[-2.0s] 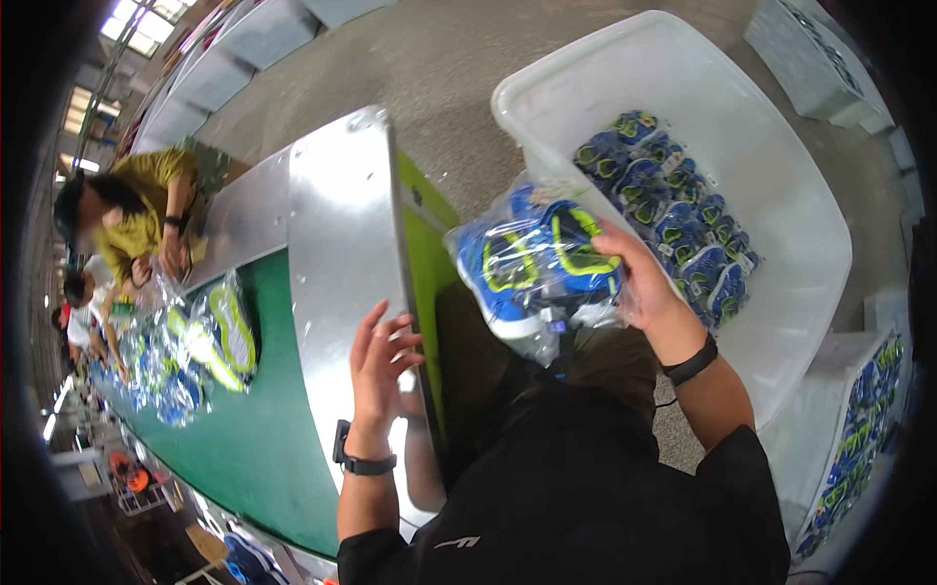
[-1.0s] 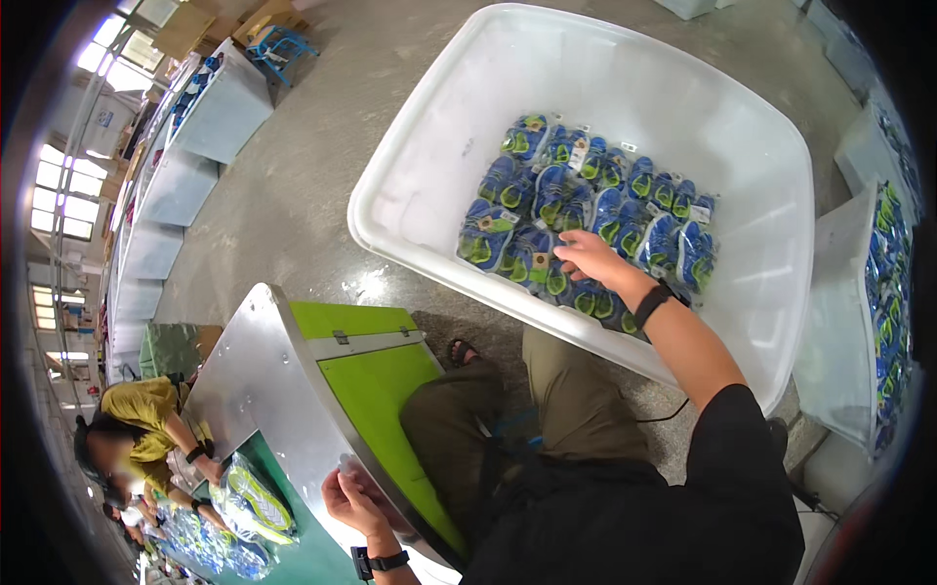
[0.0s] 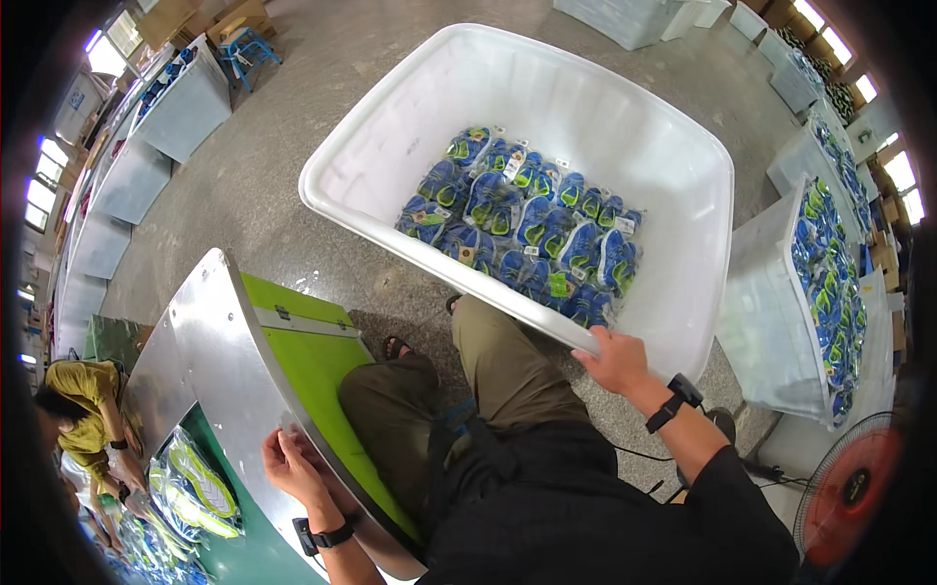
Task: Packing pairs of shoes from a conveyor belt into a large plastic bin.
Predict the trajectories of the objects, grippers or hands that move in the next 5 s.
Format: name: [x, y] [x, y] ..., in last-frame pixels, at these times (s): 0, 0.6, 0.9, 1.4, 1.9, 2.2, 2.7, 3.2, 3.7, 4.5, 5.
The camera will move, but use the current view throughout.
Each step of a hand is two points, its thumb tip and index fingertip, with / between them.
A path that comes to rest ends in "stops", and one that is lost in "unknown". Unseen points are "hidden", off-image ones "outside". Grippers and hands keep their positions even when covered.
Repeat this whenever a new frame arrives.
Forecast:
large white plastic bin: [527, 197] [533, 200] [531, 185] [489, 193] [394, 217] stops
bagged pair of blue-green shoes: [198, 486] [198, 486] [198, 486] [198, 486] [198, 486] [198, 486] [198, 486] [198, 486] [211, 490] [276, 468] [295, 449]
left hand: [281, 433]/[283, 429] [295, 425]/[295, 420] [300, 421]/[299, 415] [310, 411]/[309, 404] [299, 414]/[300, 409] [276, 437]/[276, 428] [185, 473]/[164, 480] [188, 474]/[190, 486] [219, 502]/[213, 511] [282, 502]/[258, 490] [290, 489]/[267, 475]
right hand: [577, 353]/[595, 334] [567, 347]/[583, 332] [577, 331]/[583, 307] unknown

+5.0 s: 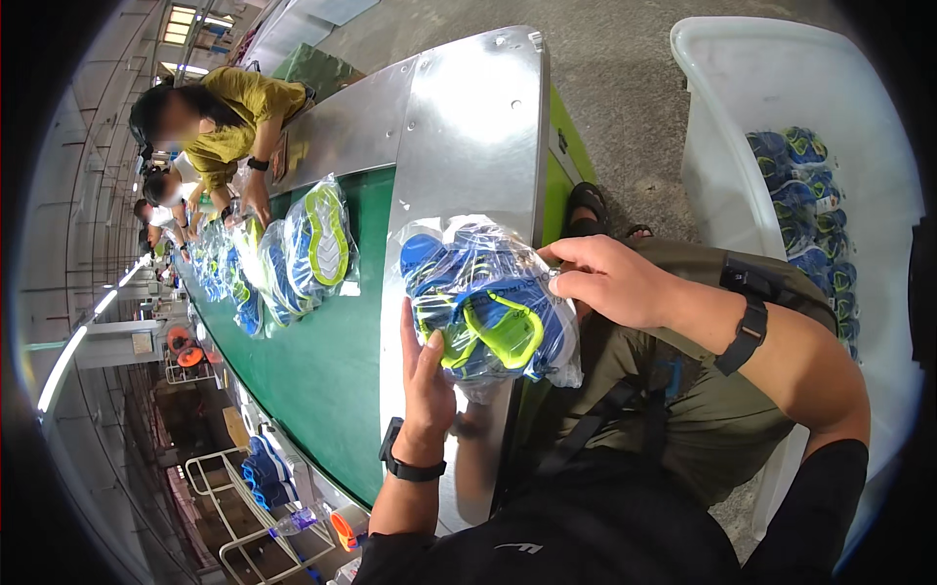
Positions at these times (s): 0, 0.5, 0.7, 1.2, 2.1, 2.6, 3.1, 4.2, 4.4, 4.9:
bagged pair of blue-green shoes: [488, 304] [498, 293] [507, 280] [611, 222] [806, 240] [825, 156] stops
bagged pair of blue-green shoes: [316, 237] [316, 237] [316, 237] [316, 237] [316, 237] [316, 237] [316, 237] [316, 237] [316, 237] [394, 205]
left hand: [437, 336]/[417, 294] [447, 332]/[438, 297] [453, 323]/[454, 296] [545, 259]/[581, 235] [456, 260]/[454, 252] [458, 264]/[458, 263] [457, 257]/[460, 252] [370, 264]/[358, 250] [336, 272]/[329, 269] [354, 228]/[350, 223]
right hand: [557, 288]/[535, 272] [558, 250]/[536, 244] [563, 226]/[547, 226] [638, 303]/[614, 234] [825, 284]/[838, 250] [824, 191]/[851, 182] [822, 282]/[818, 285] [579, 144]/[568, 146] [603, 198]/[596, 196] [586, 239]/[581, 224]

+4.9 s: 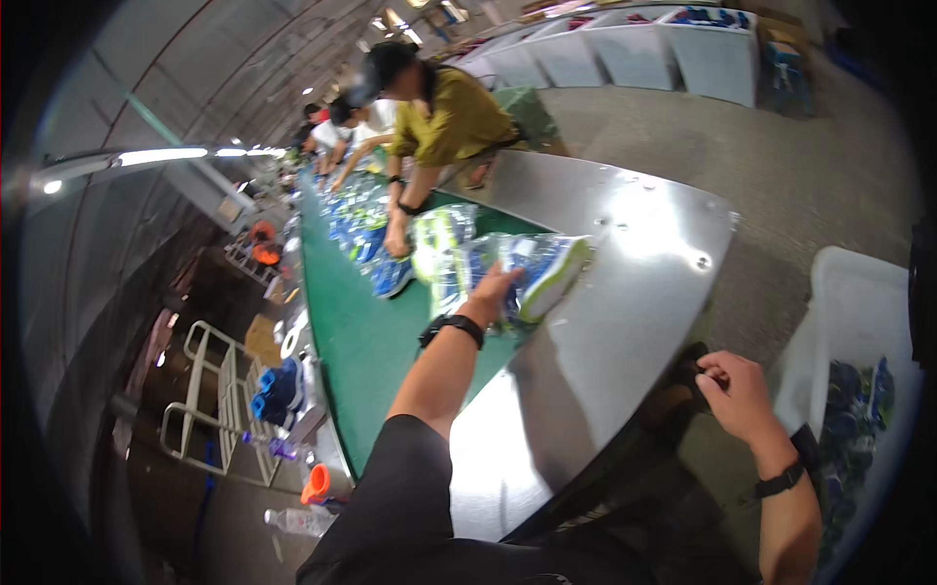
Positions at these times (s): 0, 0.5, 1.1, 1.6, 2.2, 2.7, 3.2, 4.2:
bagged pair of blue-green shoes: [539, 275] [567, 337] [589, 335] [641, 369] [642, 367] [683, 362] [837, 423] [850, 377]
left hand: [508, 273]/[501, 266] [517, 386]/[520, 361] [553, 364]/[519, 324] [609, 386]/[590, 331] [616, 380]/[590, 324] [641, 372]/[632, 344] [594, 361]/[595, 344] [550, 365]/[550, 351]
right hand: [698, 378]/[698, 367] [705, 373]/[705, 363] [691, 379]/[692, 364] [681, 386]/[689, 352] [709, 379]/[696, 342] [673, 417]/[679, 372] [833, 472]/[860, 439] [844, 410]/[861, 381]

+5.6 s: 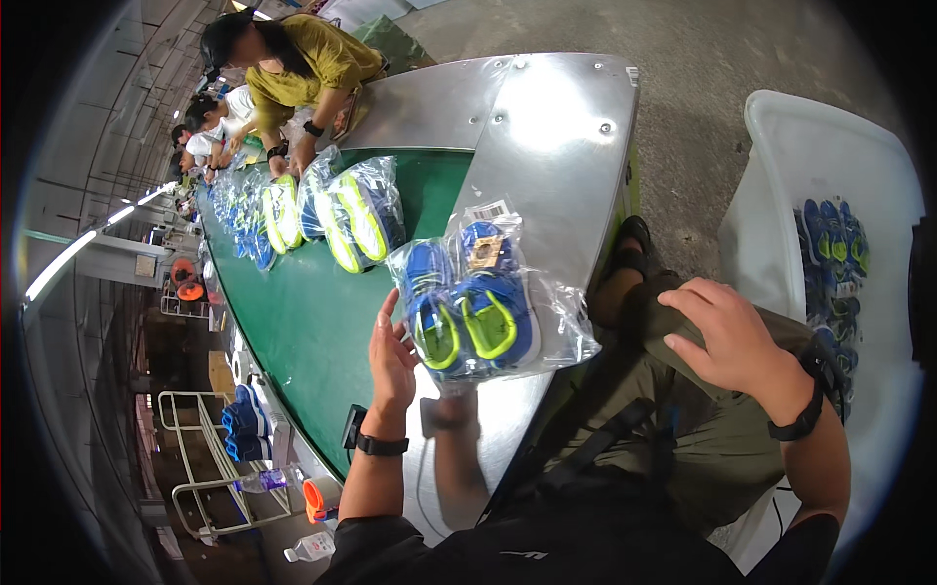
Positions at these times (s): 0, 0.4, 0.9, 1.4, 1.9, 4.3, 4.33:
bagged pair of blue-green shoes: [476, 300] [515, 300] [582, 282] [818, 226] [808, 316] hidden hidden
bagged pair of blue-green shoes: [360, 215] [360, 215] [360, 215] [360, 215] [360, 215] [426, 305] [427, 302]
left hand: [405, 321]/[397, 294] [476, 336]/[442, 286] [531, 296]/[544, 267] [542, 289]/[539, 255] [509, 288]/[505, 275] [443, 304]/[411, 263] [447, 302]/[411, 258]
right hand: [676, 342]/[670, 302] [662, 353]/[654, 302] [596, 379]/[578, 275] [825, 310]/[854, 253] [813, 349]/[828, 311] [753, 337]/[744, 292] [754, 338]/[746, 293]

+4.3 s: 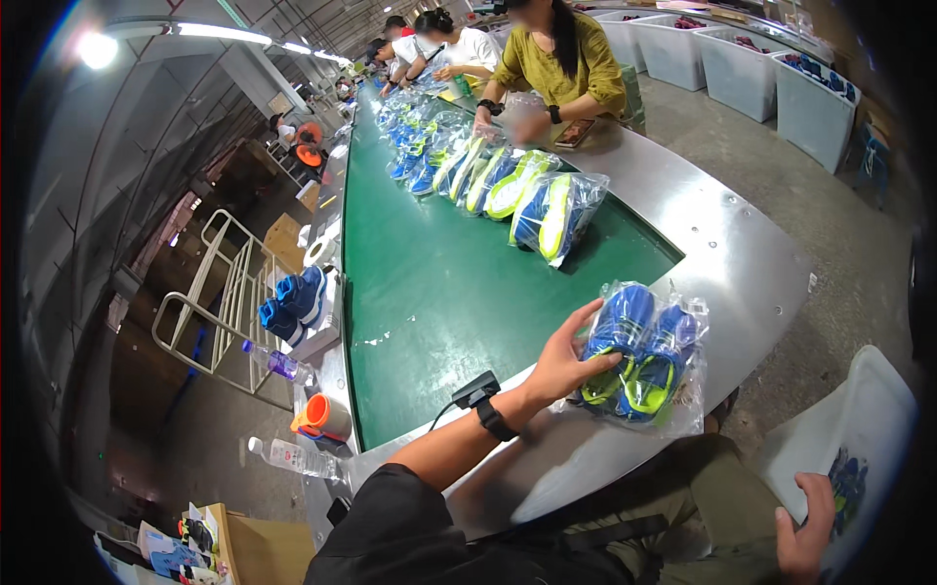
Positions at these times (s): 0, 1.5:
bagged pair of blue-green shoes: [644, 354] [714, 391]
left hand: [619, 357]/[603, 301] [680, 341]/[702, 361]
right hand: [787, 508]/[800, 476] [797, 518]/[822, 479]

